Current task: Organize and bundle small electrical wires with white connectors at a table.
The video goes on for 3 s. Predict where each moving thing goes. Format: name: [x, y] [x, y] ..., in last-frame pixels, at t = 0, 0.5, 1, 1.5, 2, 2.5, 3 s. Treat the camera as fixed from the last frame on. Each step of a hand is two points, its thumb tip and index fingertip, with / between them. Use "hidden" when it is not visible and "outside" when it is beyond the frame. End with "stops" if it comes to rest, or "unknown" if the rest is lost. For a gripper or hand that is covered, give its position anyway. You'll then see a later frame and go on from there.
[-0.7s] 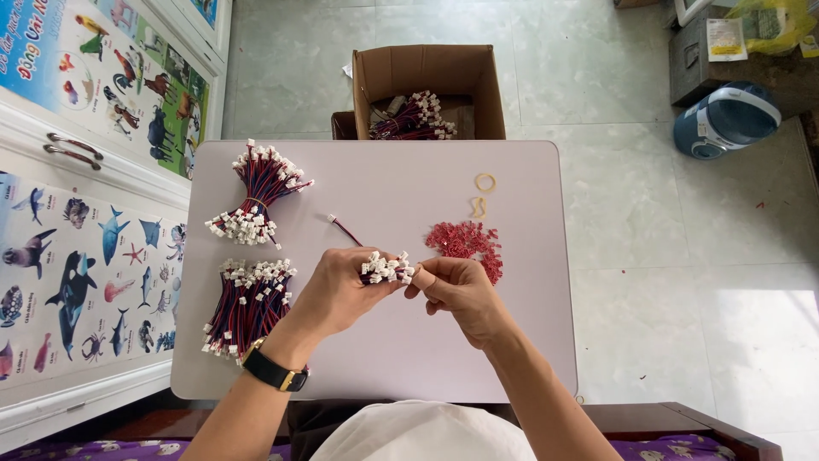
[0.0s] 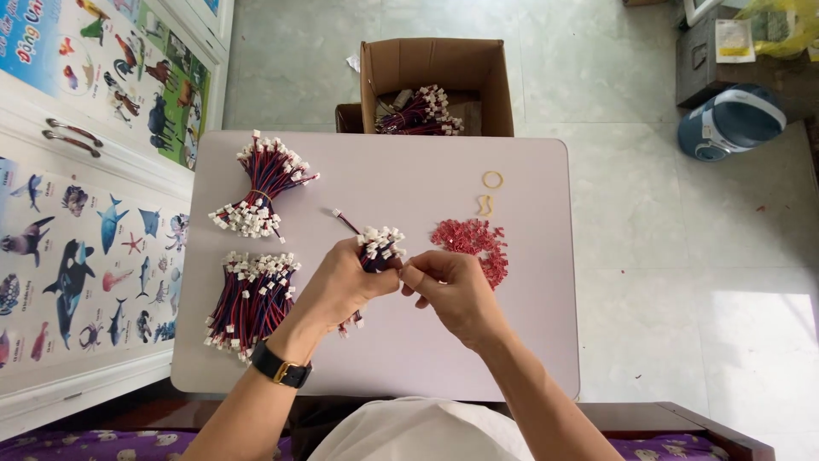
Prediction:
small bunch of red and blue wires with white connectors: [372, 262] [308, 264] [402, 258] [412, 263] [405, 278] [404, 280] [395, 279]
single red and blue wire with white connectors: [353, 229] [363, 245] [451, 226] [490, 229] hidden hidden hidden
left hand: [412, 281]/[396, 279] [336, 239]/[338, 267] [410, 268]/[407, 264] [416, 274]/[413, 266] [433, 283]/[440, 270] [425, 288]/[420, 286] [425, 293]/[411, 308]
right hand: [401, 272]/[398, 278] [385, 266]/[391, 259] [483, 250]/[476, 243] [510, 254]/[504, 243] [444, 271]/[434, 272] [441, 279]/[435, 283] [442, 276]/[434, 285]

